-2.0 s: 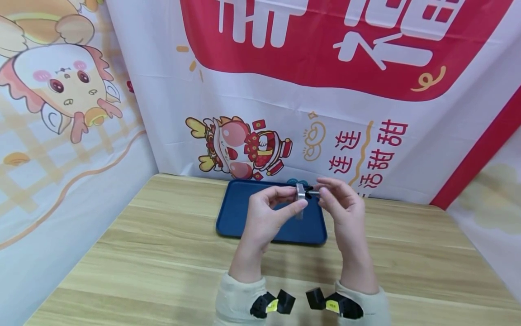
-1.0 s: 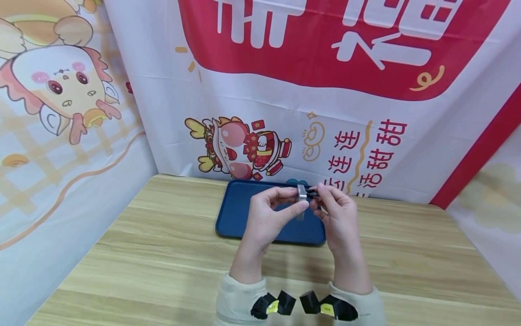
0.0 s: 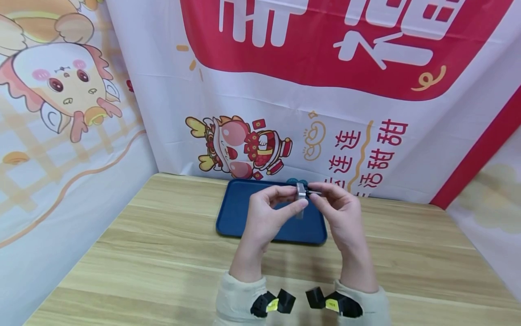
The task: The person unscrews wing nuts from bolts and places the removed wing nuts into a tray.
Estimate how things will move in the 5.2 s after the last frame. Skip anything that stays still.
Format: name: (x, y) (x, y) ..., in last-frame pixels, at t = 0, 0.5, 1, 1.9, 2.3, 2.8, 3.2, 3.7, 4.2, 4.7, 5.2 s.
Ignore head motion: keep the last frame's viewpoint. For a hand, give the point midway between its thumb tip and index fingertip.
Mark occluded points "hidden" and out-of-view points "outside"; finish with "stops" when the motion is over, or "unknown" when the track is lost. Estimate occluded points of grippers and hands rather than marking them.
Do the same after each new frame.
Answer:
right hand: (306, 190) (306, 191) (319, 185) (312, 187) (310, 189) (309, 190) (306, 191) (309, 189) (317, 187) (312, 187) (312, 187)

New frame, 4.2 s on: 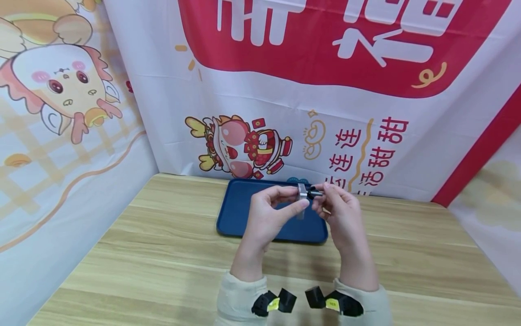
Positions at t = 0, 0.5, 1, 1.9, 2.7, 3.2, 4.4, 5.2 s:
right hand: (317, 186) (311, 186) (311, 186) (308, 190) (305, 193) (319, 184) (309, 188) (305, 191)

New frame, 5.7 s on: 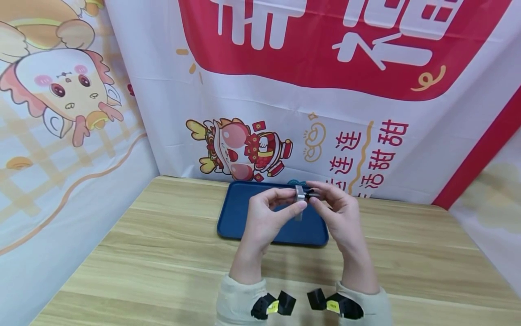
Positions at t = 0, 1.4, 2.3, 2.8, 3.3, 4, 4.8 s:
right hand: (306, 190) (306, 189) (304, 191) (309, 189) (317, 186) (310, 190) (306, 192)

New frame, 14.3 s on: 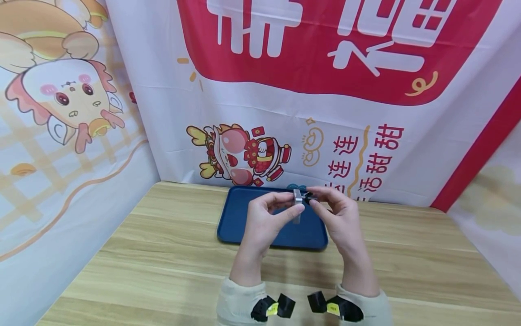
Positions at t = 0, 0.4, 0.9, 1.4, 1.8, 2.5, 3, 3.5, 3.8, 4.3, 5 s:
right hand: (306, 195) (315, 190) (311, 191) (308, 193) (306, 194) (305, 195) (312, 192) (316, 190) (313, 191) (308, 193) (306, 195)

